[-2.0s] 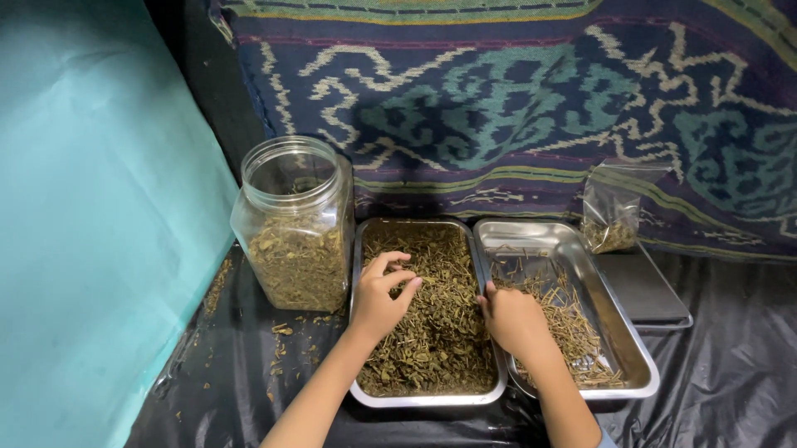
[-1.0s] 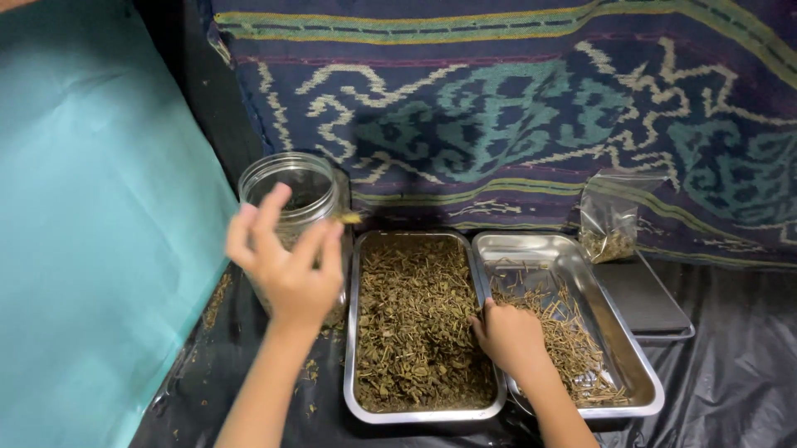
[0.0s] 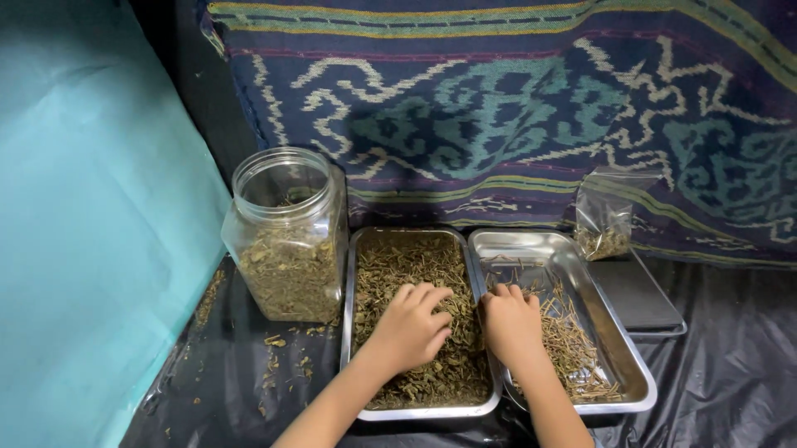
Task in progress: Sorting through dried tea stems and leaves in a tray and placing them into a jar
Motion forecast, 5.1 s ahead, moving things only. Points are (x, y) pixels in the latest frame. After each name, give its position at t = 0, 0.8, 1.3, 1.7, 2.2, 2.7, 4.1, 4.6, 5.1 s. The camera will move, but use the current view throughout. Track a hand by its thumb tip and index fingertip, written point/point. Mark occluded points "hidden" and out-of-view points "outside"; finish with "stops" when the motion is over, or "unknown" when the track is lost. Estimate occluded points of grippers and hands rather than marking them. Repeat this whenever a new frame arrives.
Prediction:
left hand: (447, 327)/(445, 319) (453, 337)/(447, 335) (429, 333)/(432, 326) (436, 335)/(436, 327) (435, 324)/(432, 322) (421, 300)/(421, 294) (428, 304)/(427, 307) (429, 305)/(430, 311) (431, 310)/(438, 316)
right hand: (494, 316)/(491, 305) (494, 313)/(492, 302) (483, 305)/(468, 286) (467, 307)/(456, 297) (462, 304)/(457, 296) (440, 325)/(436, 309) (446, 309)/(445, 304) stops

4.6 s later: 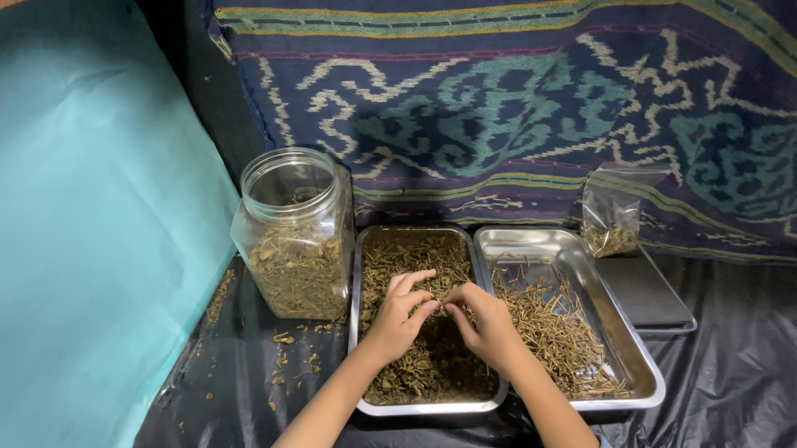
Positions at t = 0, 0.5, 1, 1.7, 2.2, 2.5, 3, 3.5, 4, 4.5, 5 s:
dried tea leaf: (441, 305) (442, 306) (439, 306) (439, 301) (439, 296) (421, 278) (295, 177) hidden hidden hidden hidden
left hand: (434, 303)/(436, 309) (437, 308)/(445, 314) (442, 312)/(436, 324) (439, 311)/(439, 311) (438, 306)/(436, 302) (410, 278)/(418, 272) (300, 188)/(295, 193) (403, 234)/(402, 226) (392, 266)/(395, 254) (416, 263)/(414, 264) (432, 299)/(434, 301)
right hand: (450, 310)/(447, 302) (452, 310)/(451, 304) (453, 311)/(445, 302) (452, 310)/(443, 298) (454, 307)/(445, 297) (449, 310)/(443, 302) (442, 315)/(439, 307) (443, 324)/(439, 287) (446, 325)/(444, 302) (446, 323)/(445, 305) (447, 315)/(441, 276)

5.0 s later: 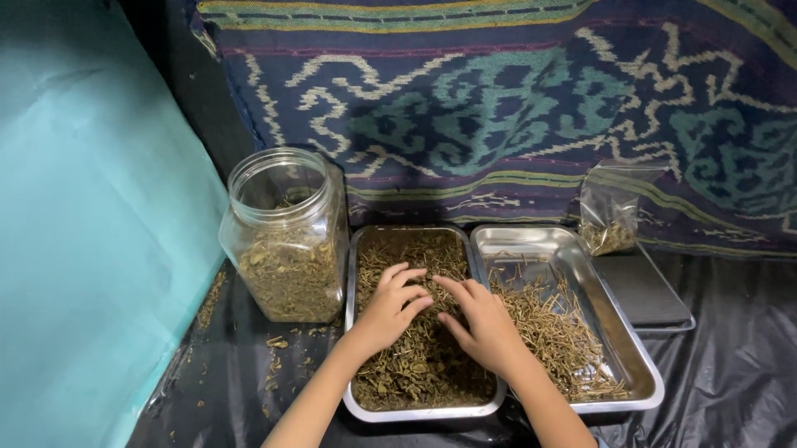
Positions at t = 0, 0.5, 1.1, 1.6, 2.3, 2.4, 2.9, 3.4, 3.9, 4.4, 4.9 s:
dried tea leaf: hidden (434, 311) (423, 293) (329, 211) hidden hidden hidden hidden hidden hidden hidden
left hand: (429, 301)/(430, 302) (432, 317)/(429, 317) (415, 296)/(418, 294) (325, 205)/(323, 207) (403, 252)/(396, 258) (423, 274)/(419, 274) (430, 307)/(426, 307) (428, 308)/(426, 307) (429, 312)/(426, 311) (437, 320)/(431, 319) (435, 316)/(432, 311)
right hand: (443, 317)/(437, 278) (443, 318)/(439, 305) (446, 314)/(453, 305) (446, 319)/(452, 310) (447, 315)/(448, 304) (448, 314)/(449, 304) (444, 318)/(447, 306) (442, 316)/(443, 304) (444, 312)/(448, 306) (443, 313)/(447, 308) (445, 314)/(441, 304)

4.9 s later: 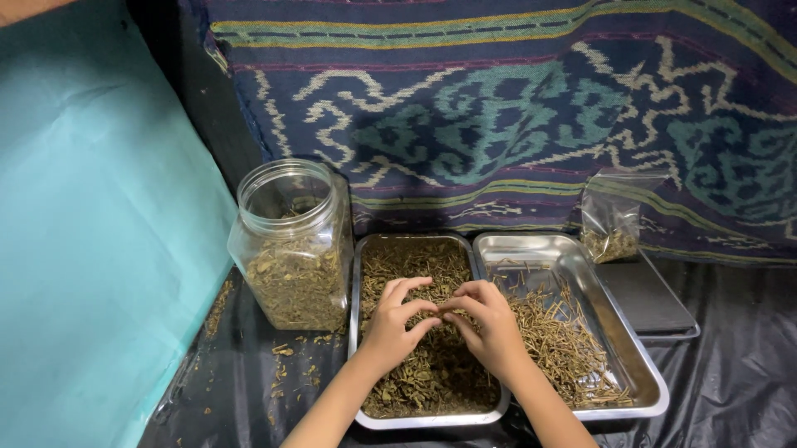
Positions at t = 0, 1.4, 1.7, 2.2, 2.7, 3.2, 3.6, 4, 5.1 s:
dried tea leaf: (441, 315) (400, 246) (304, 187) hidden hidden hidden hidden hidden hidden
dried tea leaf: hidden hidden hidden hidden hidden hidden hidden (447, 311) (448, 295)
left hand: (438, 321)/(436, 316) (385, 244)/(384, 245) (292, 198)/(292, 198) (392, 243)/(387, 230) (415, 303)/(425, 288) (424, 306)/(422, 304) (434, 316)/(440, 303) (438, 316)/(437, 311) (433, 298)/(433, 294)
right hand: (449, 319)/(445, 309) (442, 330)/(443, 307) (442, 331)/(442, 308) (444, 331)/(441, 308) (462, 316)/(442, 289) (461, 318)/(459, 307) (458, 322)/(457, 311) (455, 318)/(457, 312) (451, 317)/(457, 296)

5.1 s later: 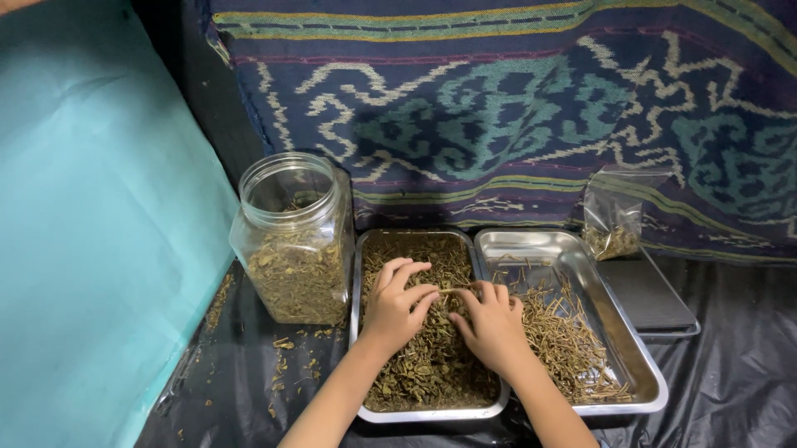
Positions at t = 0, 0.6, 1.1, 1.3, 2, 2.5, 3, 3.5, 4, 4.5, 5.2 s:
dried tea leaf: (450, 291) (408, 245) (279, 177) (286, 187) hidden hidden hidden hidden hidden hidden hidden
thin dried tea stem: hidden hidden hidden hidden hidden hidden hidden hidden (448, 303) (449, 301) (475, 289)
left hand: (434, 294)/(434, 290) (395, 246)/(395, 244) (271, 191)/(271, 191) (264, 193)/(269, 197) (423, 266)/(422, 262) (433, 295)/(449, 274) (438, 292)/(432, 284) (436, 297)/(430, 301) (440, 307)/(433, 306) (435, 305)/(430, 305) (432, 299)/(427, 298)
right hand: (452, 313)/(458, 292) (450, 320)/(451, 294) (450, 319)/(450, 294) (450, 319)/(449, 294) (451, 318)/(451, 293) (454, 315)/(459, 293) (453, 316)/(458, 295) (456, 311)/(456, 293) (455, 308)/(455, 304) (458, 308)/(461, 305) (476, 291)/(485, 290)

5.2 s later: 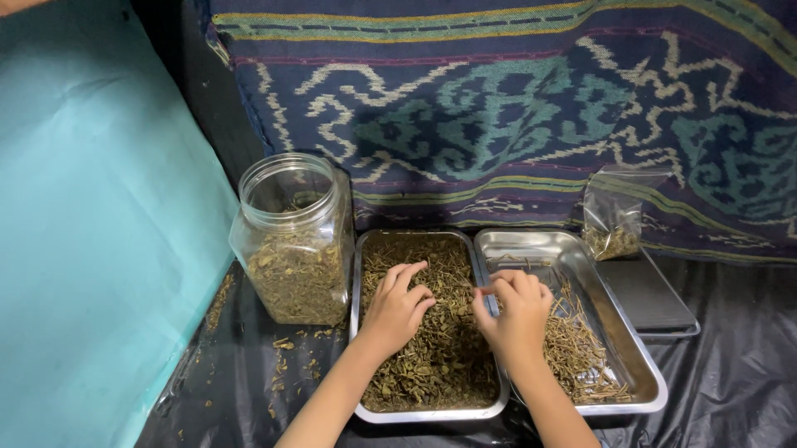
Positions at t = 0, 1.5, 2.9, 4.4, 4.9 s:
thin dried tea stem: (474, 290) (493, 283) hidden hidden hidden
left hand: (432, 300)/(427, 299) (437, 297)/(432, 300) (426, 274)/(423, 270) (444, 293)/(441, 294) (425, 273)/(420, 273)
right hand: (476, 292)/(485, 292) (493, 286)/(499, 287) (460, 315)/(458, 306) (460, 299)/(461, 295) (456, 309)/(461, 301)

